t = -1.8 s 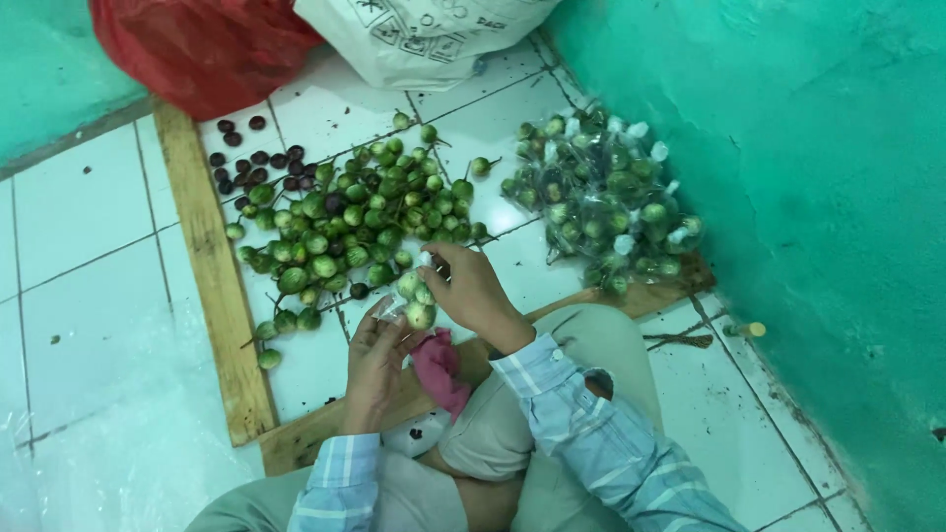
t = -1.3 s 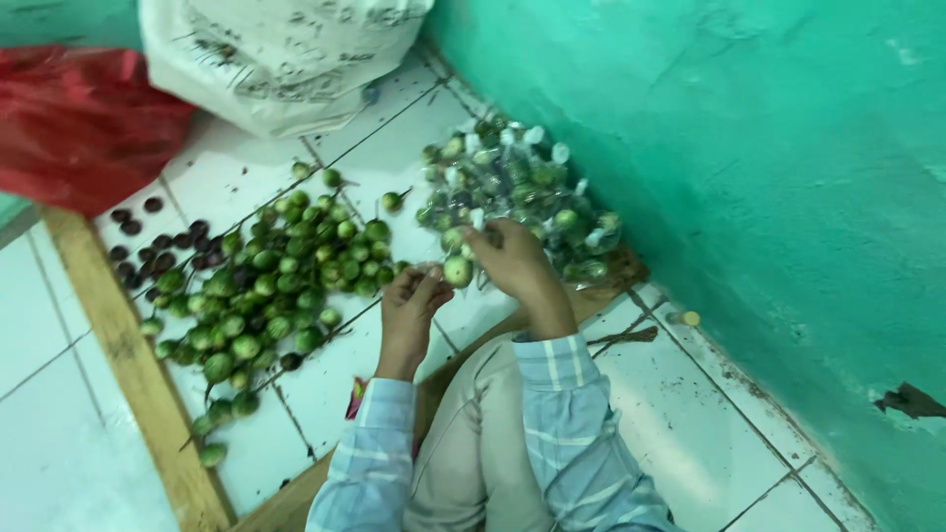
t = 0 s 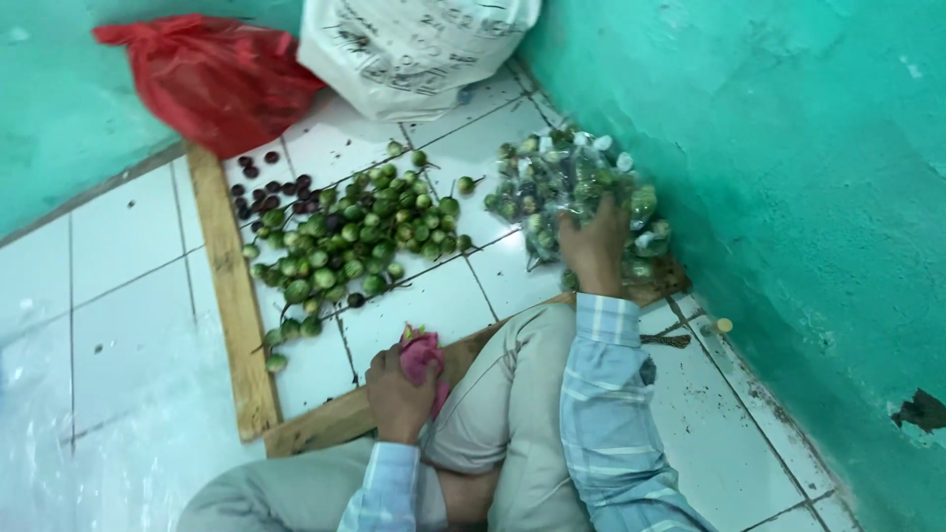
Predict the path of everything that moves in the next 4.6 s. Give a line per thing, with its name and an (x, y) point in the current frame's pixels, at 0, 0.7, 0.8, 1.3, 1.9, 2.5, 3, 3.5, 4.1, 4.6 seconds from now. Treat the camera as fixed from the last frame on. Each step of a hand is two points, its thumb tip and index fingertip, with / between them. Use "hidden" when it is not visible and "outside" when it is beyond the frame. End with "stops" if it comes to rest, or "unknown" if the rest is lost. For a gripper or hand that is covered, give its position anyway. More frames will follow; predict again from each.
pink cloth: (423, 362) (402, 366) (400, 373) (403, 389) (342, 407) (354, 322) (354, 309) (363, 304) (336, 317) (337, 338)
left hand: (434, 363)/(400, 348) (406, 384)/(395, 359) (396, 387)/(390, 365) (393, 389)/(390, 386) (359, 387)/(357, 386) (308, 350)/(298, 336) (313, 318)/(307, 320) (317, 333)/(308, 327) (367, 338)/(373, 339) (346, 352)/(354, 362)
right hand: (561, 214)/(611, 194) (400, 362)/(414, 364) (410, 346)/(412, 353) (412, 340)/(413, 343) (335, 386)/(367, 375) (351, 279)/(355, 292) (339, 287)/(364, 302) (353, 284)/(362, 298) (315, 324)/(345, 335) (325, 332)/(361, 365)

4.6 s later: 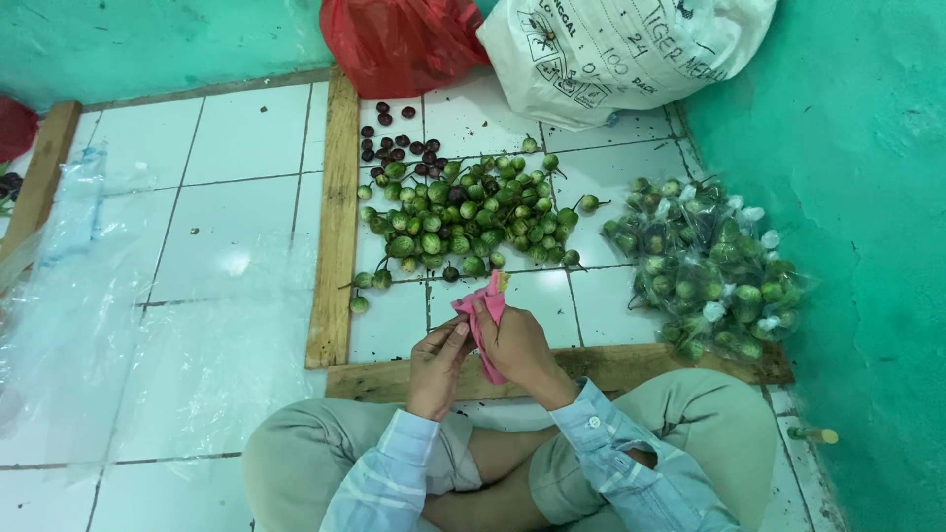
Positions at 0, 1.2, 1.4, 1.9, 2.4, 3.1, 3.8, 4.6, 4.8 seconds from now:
pink cloth: (483, 312) (467, 322) (469, 324) (468, 313) (500, 286) (473, 291) (493, 265) (517, 266) (549, 265)
green eggplant with long stem: hidden hidden hidden hidden (477, 315) (473, 307) (469, 301) (450, 298) (436, 297)
left hand: (466, 325)/(471, 337) (458, 333)/(468, 325) (461, 328)/(468, 323) (453, 326)/(448, 315) (481, 324)/(478, 301) (469, 322)/(467, 311) (460, 303)/(460, 292) (443, 300)/(440, 288) (429, 298)/(426, 289)
right hand: (474, 301)/(487, 344) (461, 345)/(469, 341) (461, 350)/(470, 340) (462, 329)/(467, 327) (489, 283)/(486, 290) (454, 292)/(463, 288) (485, 286)/(482, 289) (515, 273)/(523, 255) (552, 286)/(567, 270)

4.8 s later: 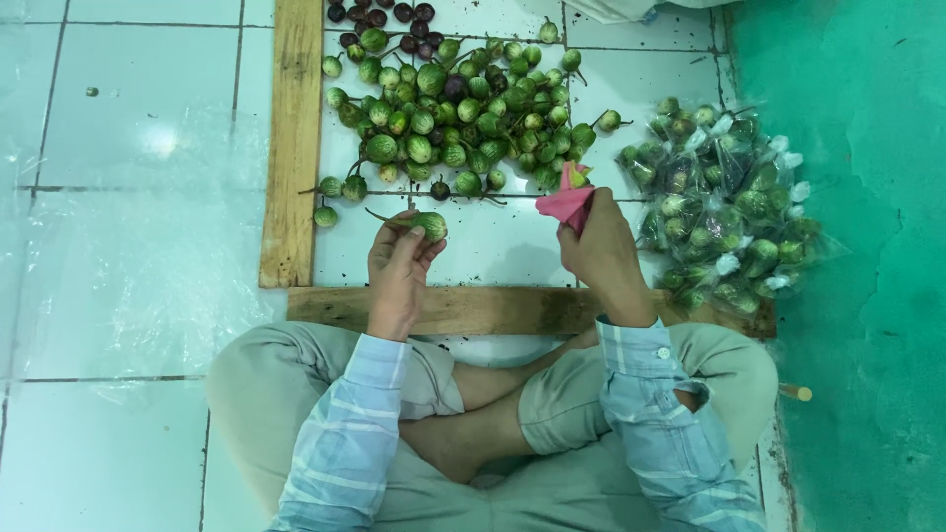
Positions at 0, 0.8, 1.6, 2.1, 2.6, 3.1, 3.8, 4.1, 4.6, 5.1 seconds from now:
pink cloth: (568, 202) (499, 208) (466, 230) (470, 234) (476, 227) (486, 233) (525, 245) (537, 245) (524, 274) (516, 314)
green eggplant with long stem: (427, 226) (442, 233) (455, 233) (450, 231) (456, 238) (468, 258) (475, 256) (473, 275) (475, 277) (487, 284)
left hand: (420, 229)/(415, 215) (442, 239)/(433, 218) (460, 244)/(459, 224) (455, 240)/(452, 220) (468, 246)/(456, 225) (485, 268)/(480, 242) (482, 262)/(472, 243) (476, 281)/(478, 263) (488, 282)/(478, 259) (495, 282)/(492, 270)
right hand: (569, 229)/(588, 211) (487, 203)/(490, 185) (457, 242)/(466, 230) (461, 267)/(473, 244) (473, 212)/(471, 231) (482, 214)/(491, 241) (509, 215)/(527, 229) (524, 234)/(543, 230) (508, 273)/(529, 262) (500, 314)/(524, 300)

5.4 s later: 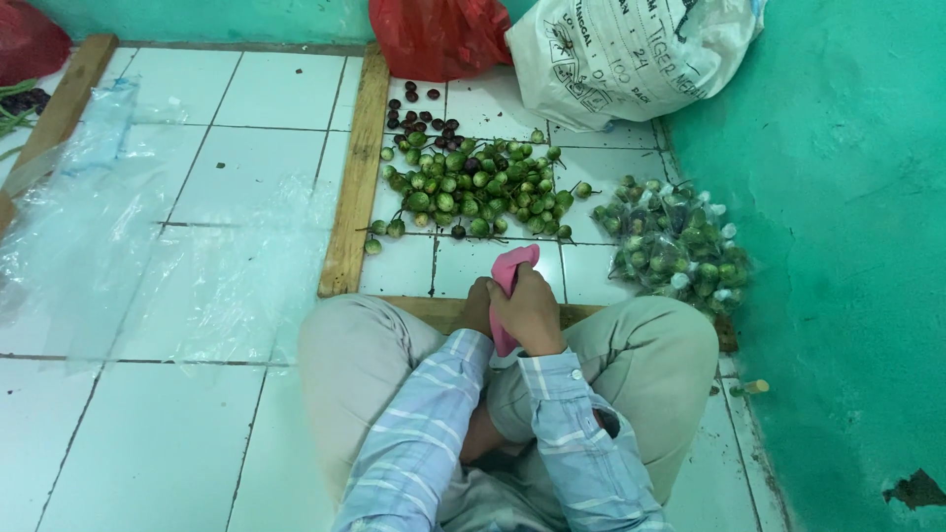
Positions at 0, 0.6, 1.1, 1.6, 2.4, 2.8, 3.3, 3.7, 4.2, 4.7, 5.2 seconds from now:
pink cloth: (507, 288) (557, 260) (541, 240) (550, 233) (493, 263) (496, 262) (487, 270) (488, 263) (485, 240) (503, 238) (494, 249)
dark green eggplant: hidden hidden hidden (491, 201) (491, 240) (491, 264) (489, 264) (488, 264) (488, 254) (488, 243) (486, 246)
left hand: (501, 297)/(500, 291) (485, 261)/(484, 253) (497, 211)/(477, 199) (500, 205)/(477, 190) (486, 263)/(486, 265) (483, 254)/(481, 259) (482, 251)/(480, 248) (487, 252)/(485, 255) (482, 248)/(484, 245) (477, 234)/(482, 236) (477, 255)/(482, 249)
right hand: (492, 282)/(512, 279) (547, 257)/(560, 255) (533, 239)/(540, 240) (543, 229)/(550, 233) (484, 247)/(500, 271) (504, 235)/(507, 266) (478, 250)/(491, 272) (488, 238)/(504, 270) (481, 245)/(486, 234) (519, 221)/(514, 247) (485, 239)/(498, 261)

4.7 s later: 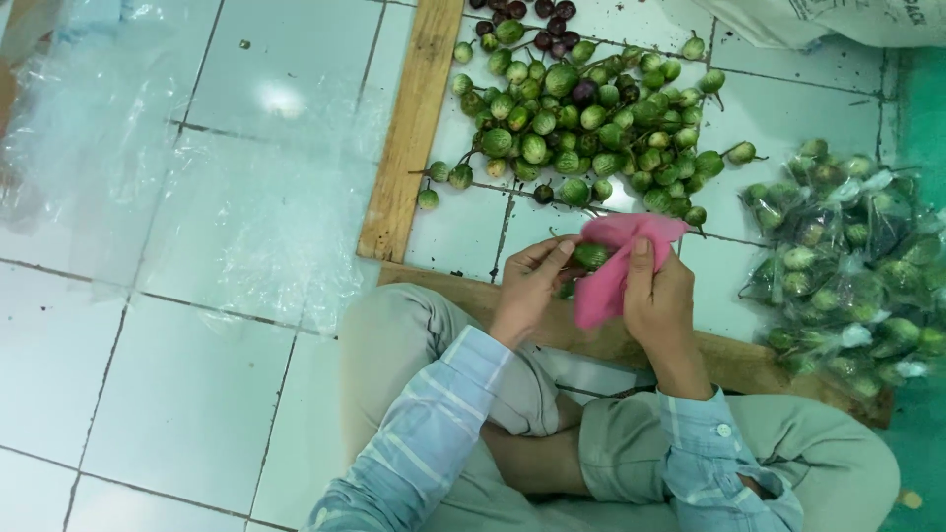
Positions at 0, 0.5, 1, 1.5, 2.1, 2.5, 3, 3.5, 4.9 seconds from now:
pink cloth: (618, 259) (596, 267) (603, 271) (625, 262) (686, 253) (691, 260) (626, 306) (626, 316) (678, 238)
dark green eggplant: (590, 256) (588, 258) (585, 260) (583, 262) (554, 253) (546, 266) (550, 275) hidden hidden
small pale green eggplant: (602, 189) (602, 189) (602, 189) (602, 189) (602, 189) (602, 189) (602, 189) (602, 189) (657, 227)
left hand: (577, 241)/(583, 240) (567, 255)/(575, 241) (580, 286)/(582, 271) (579, 267)/(579, 252) (557, 262)/(547, 248) (551, 268)/(543, 255) (543, 278)/(536, 262) (567, 280)/(564, 268) (647, 239)/(663, 209)
right hand: (651, 243)/(629, 272) (589, 258)/(599, 279) (598, 267)/(598, 278) (630, 254)/(624, 261) (712, 227)/(700, 248) (706, 237)/(699, 256) (619, 303)/(647, 283) (621, 313)/(634, 302) (693, 245)/(682, 228)

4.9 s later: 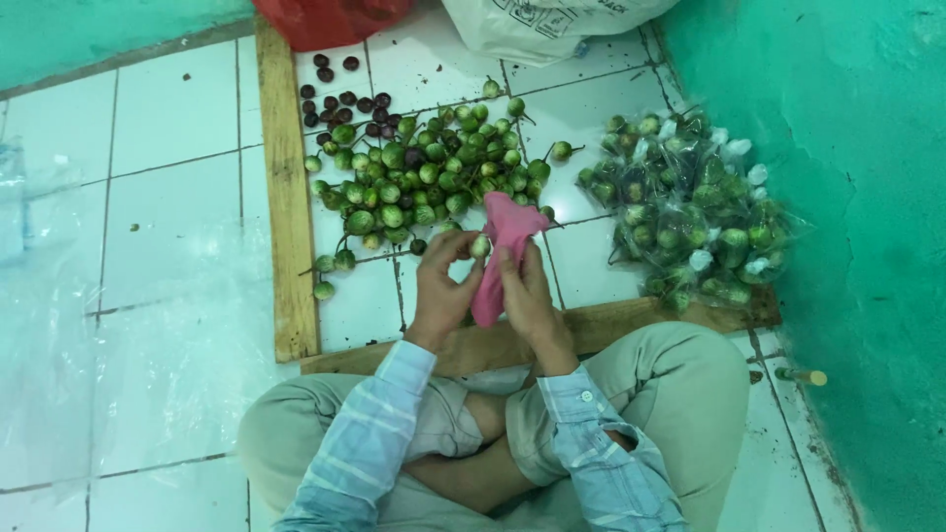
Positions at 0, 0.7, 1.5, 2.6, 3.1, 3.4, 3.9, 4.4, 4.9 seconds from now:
pink cloth: (503, 248) (503, 307) (470, 310) (472, 299) (488, 301) (481, 300) (466, 317) stops
small pale green eggplant: (480, 247) (433, 304) (449, 292) (454, 289) (423, 306) stops
empty clear plastic bag: hidden hidden hidden hidden hidden hidden (226, 352) (230, 356) (186, 320)
left hand: (482, 259)/(479, 231) (421, 307)/(432, 302) (444, 293)/(448, 295) (449, 292)/(450, 280) (427, 308)/(418, 297) (416, 311)/(402, 300) (261, 377)/(227, 395) (243, 380)/(232, 391) (182, 349)/(186, 346)
right hand: (507, 250)/(508, 238) (538, 281)/(519, 298) (458, 300)/(466, 312) (470, 282)/(476, 295) (475, 321)/(492, 306) (473, 330)/(492, 305) (459, 329)/(487, 297) (458, 329)/(485, 300) (443, 322)/(452, 299)

